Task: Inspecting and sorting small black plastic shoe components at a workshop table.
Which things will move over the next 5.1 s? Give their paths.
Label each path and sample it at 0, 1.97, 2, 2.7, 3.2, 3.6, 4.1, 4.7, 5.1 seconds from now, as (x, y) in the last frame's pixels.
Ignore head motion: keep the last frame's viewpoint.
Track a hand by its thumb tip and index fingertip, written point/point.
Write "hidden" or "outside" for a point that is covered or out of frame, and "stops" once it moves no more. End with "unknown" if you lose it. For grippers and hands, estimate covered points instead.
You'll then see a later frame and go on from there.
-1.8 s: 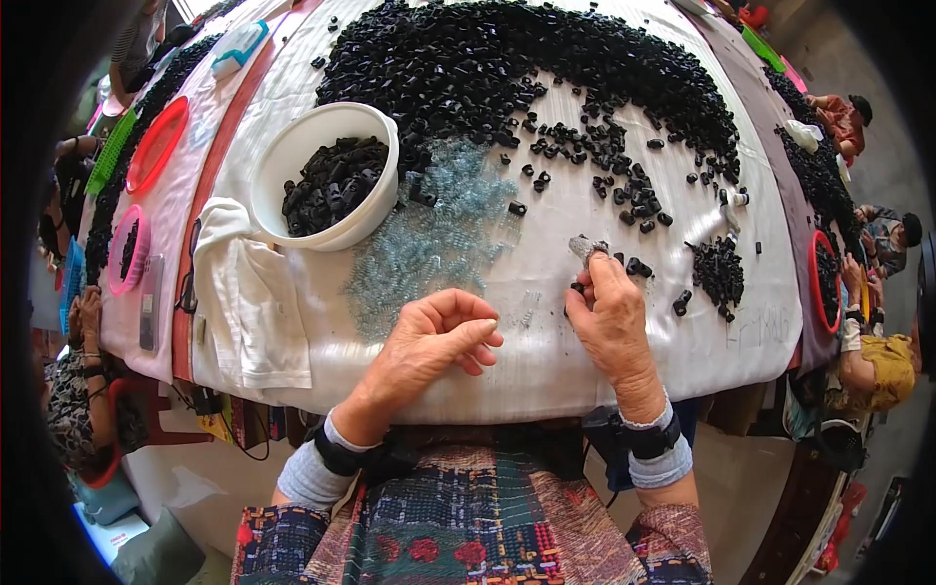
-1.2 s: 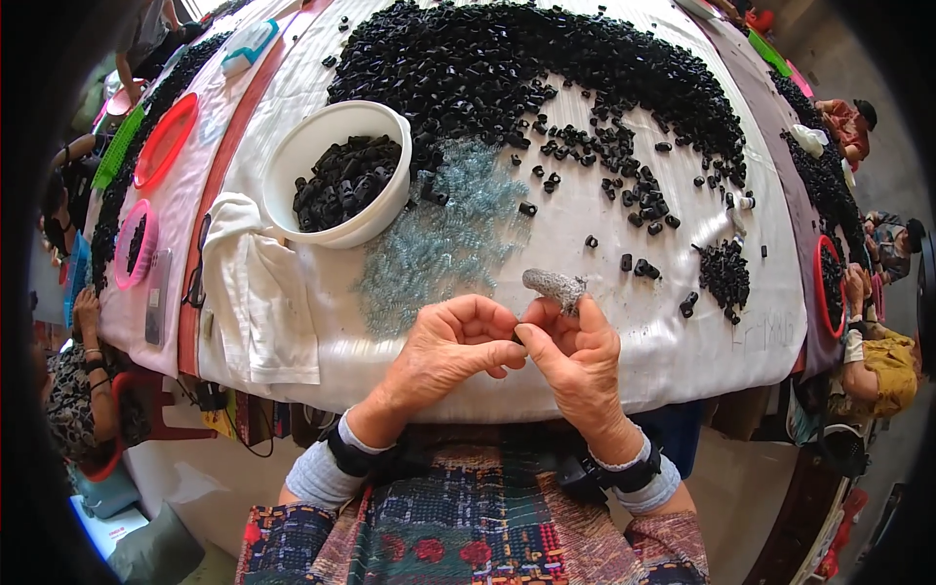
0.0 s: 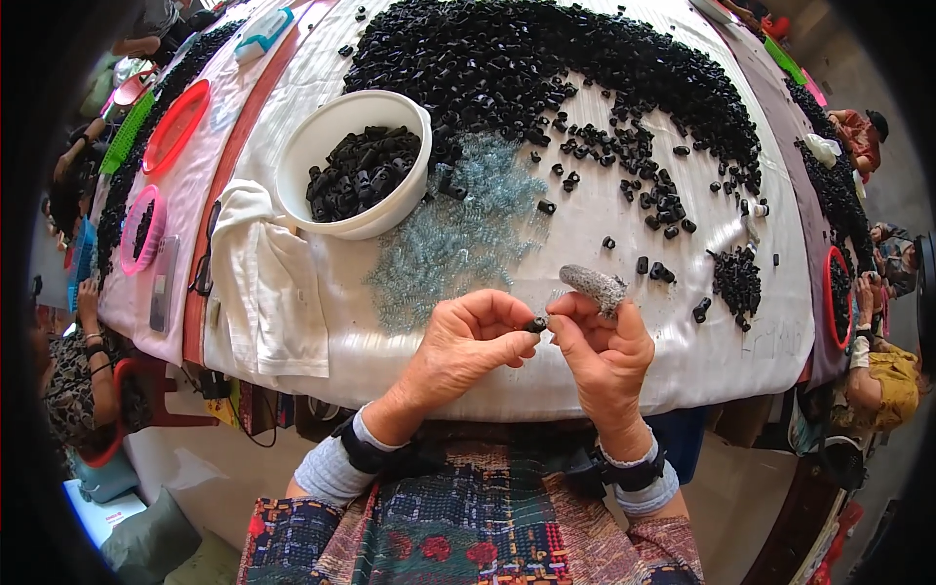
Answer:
left hand: (533, 337)/(533, 320) (535, 331)/(533, 318) (535, 330)/(533, 318) (535, 325)/(533, 316) (526, 320)/(529, 318) (521, 317)/(527, 318) (527, 325)/(530, 325) (515, 308)/(528, 313) (536, 329)/(542, 332)
right hand: (555, 323)/(572, 282) (559, 310)/(569, 281) (558, 311)/(567, 283) (556, 317)/(556, 301) (538, 338)/(553, 296) (515, 338)/(536, 305) (525, 337)/(546, 331) (530, 331)/(558, 334) (531, 339)/(557, 337)

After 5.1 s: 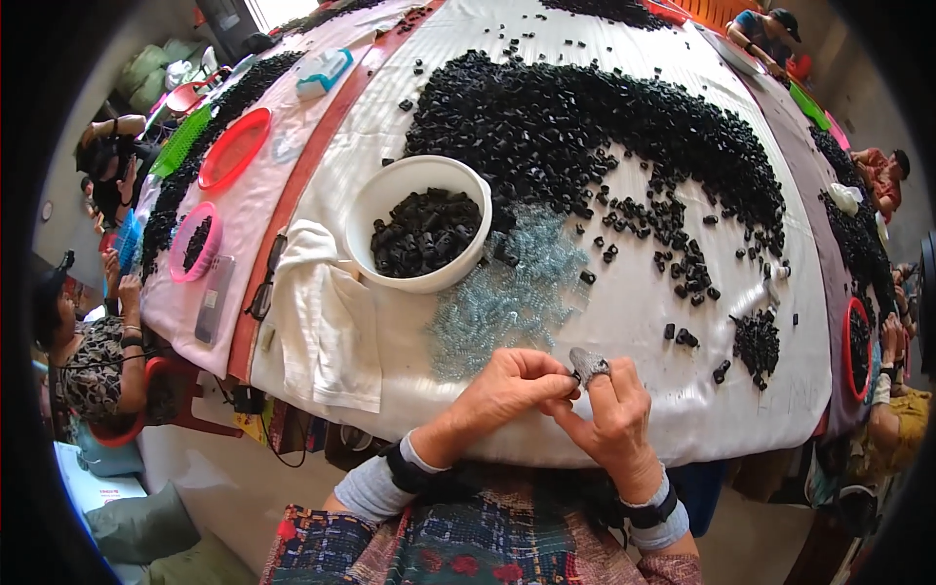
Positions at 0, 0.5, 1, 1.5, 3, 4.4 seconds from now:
small black plastic cap: (575, 377) (558, 353) hidden hidden hidden hidden
left hand: (570, 383)/(574, 385) (543, 355)/(552, 363) (392, 234)/(415, 226) (484, 303)/(499, 294) (526, 355)/(543, 332) (539, 375)/(553, 372)
right hand: (564, 391)/(588, 390) (575, 386)/(597, 360) (610, 240)/(616, 216) (603, 254)/(609, 243) (604, 363)/(596, 338) (608, 354)/(606, 340)

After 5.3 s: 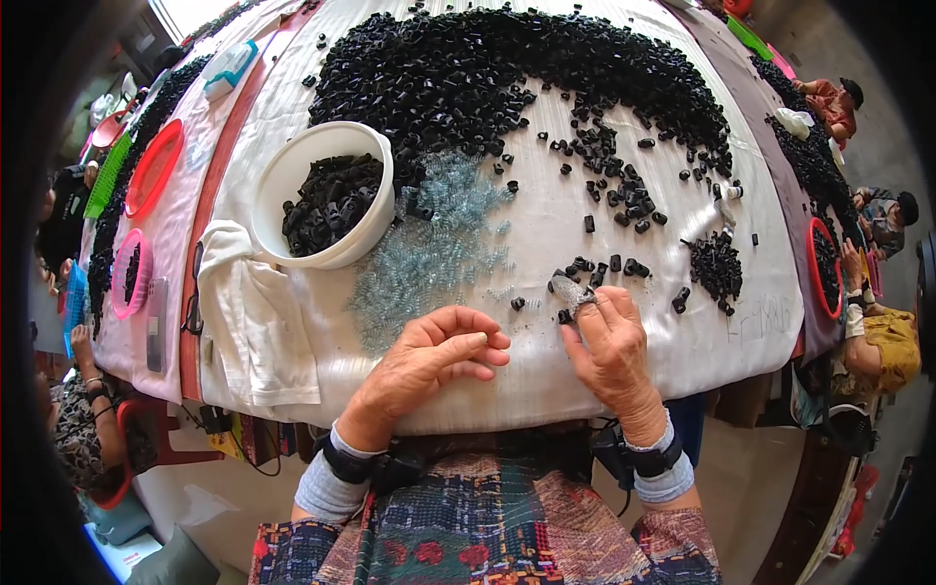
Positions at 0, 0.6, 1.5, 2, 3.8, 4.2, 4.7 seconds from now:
small black plastic cap: (565, 316) (551, 327) (492, 332) (512, 336) (492, 325) (492, 326) (499, 329)
right hand: (576, 329)/(579, 309) (564, 342)/(564, 310) (551, 318)/(546, 296) (525, 333)/(543, 276) (542, 322)/(532, 306) (529, 316)/(523, 295) (523, 323)/(531, 298)

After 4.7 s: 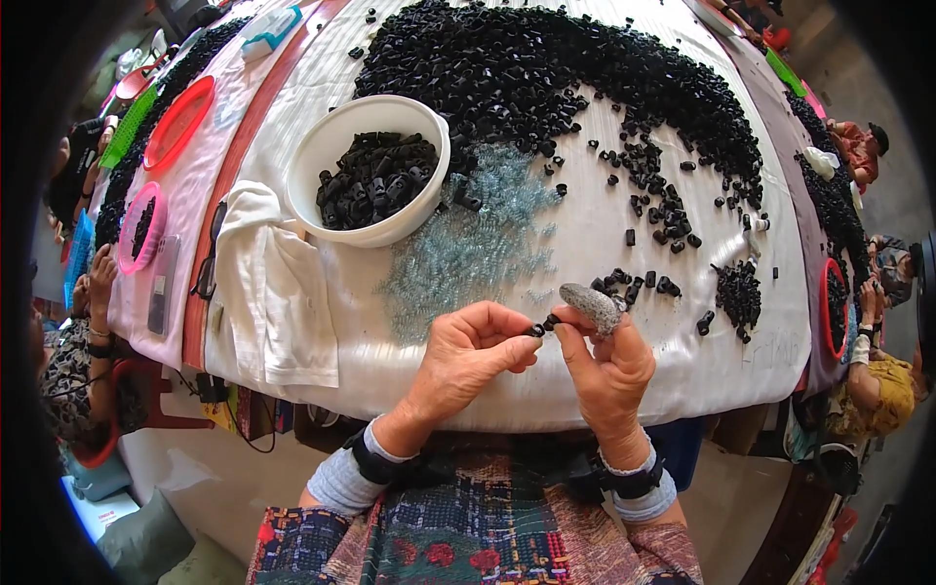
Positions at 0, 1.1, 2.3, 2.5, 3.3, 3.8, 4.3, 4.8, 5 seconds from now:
left hand: (533, 341)/(532, 330) (534, 342)/(533, 332) (538, 345)/(538, 347) (534, 334)/(537, 335) (534, 328)/(537, 323) (344, 182)/(357, 184) (501, 319)/(507, 311) (519, 337)/(522, 333) (517, 337)/(521, 334)
right hand: (560, 327)/(571, 304) (555, 333)/(561, 315) (535, 357)/(558, 345) (539, 352)/(565, 346) (561, 352)/(582, 321) (630, 305)/(627, 289) (618, 323)/(615, 305) (569, 313)/(562, 292) (569, 325)/(560, 305)

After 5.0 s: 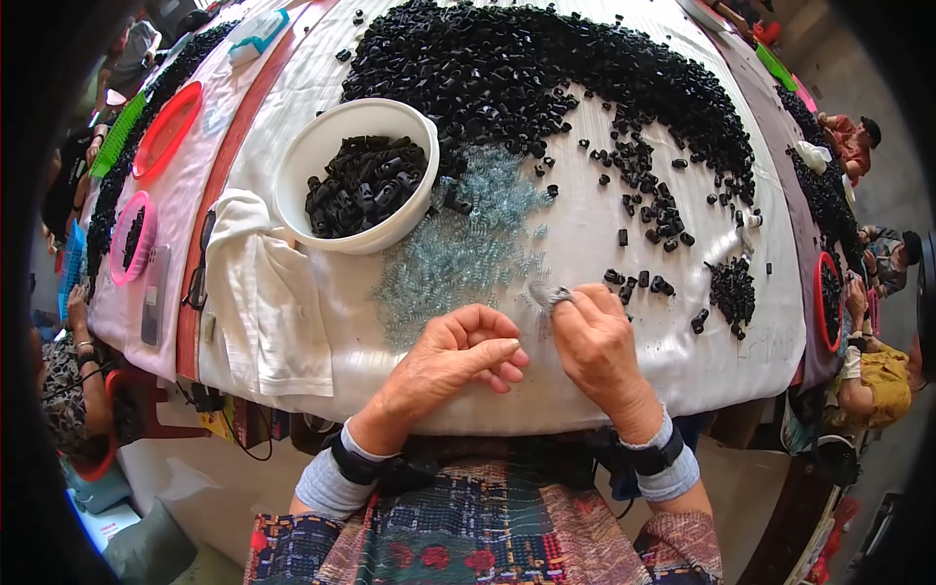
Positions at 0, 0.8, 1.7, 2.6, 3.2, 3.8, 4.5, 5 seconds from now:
small black plastic cap: hidden (597, 312) (541, 353) (505, 340) (543, 347) stops
left hand: (512, 340)/(515, 336) (509, 340)/(512, 337) (538, 359)/(536, 346) (498, 350)/(499, 341) (538, 360)/(540, 345) (549, 356)/(547, 340) stops
right hand: (564, 326)/(554, 306) (610, 326)/(612, 308) (553, 372)/(564, 350) (549, 330)/(546, 311) (571, 338)/(598, 284) (564, 343)/(580, 314) (565, 352)/(574, 335) (565, 350)/(573, 327)

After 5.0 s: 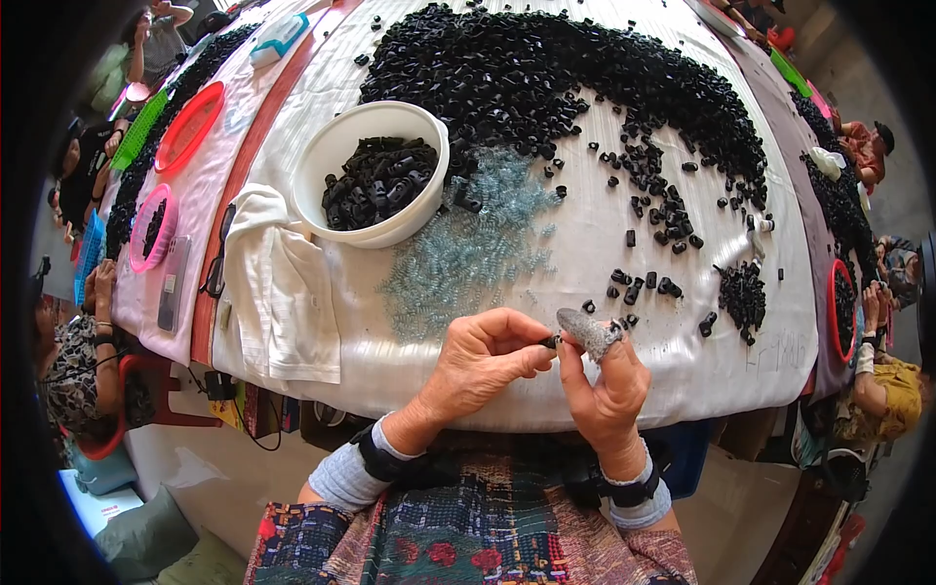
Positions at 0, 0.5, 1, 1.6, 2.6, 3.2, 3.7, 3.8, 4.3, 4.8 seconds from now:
left hand: (548, 354)/(549, 338) (543, 357)/(546, 339) (541, 353)/(543, 339) (530, 340)/(531, 330) (546, 349)/(544, 337) (544, 349)/(542, 337) (550, 332)/(552, 329) (549, 332)/(550, 332) (541, 334)/(545, 340) (545, 341)/(547, 350)
right hand: (568, 347)/(576, 323) (568, 345)/(576, 323) (575, 353)/(584, 329) (620, 348)/(621, 330) (570, 339)/(574, 313) (563, 336)/(569, 317) (570, 334)/(574, 323) (562, 340)/(575, 324) (534, 355)/(562, 340) (541, 360)/(564, 345)

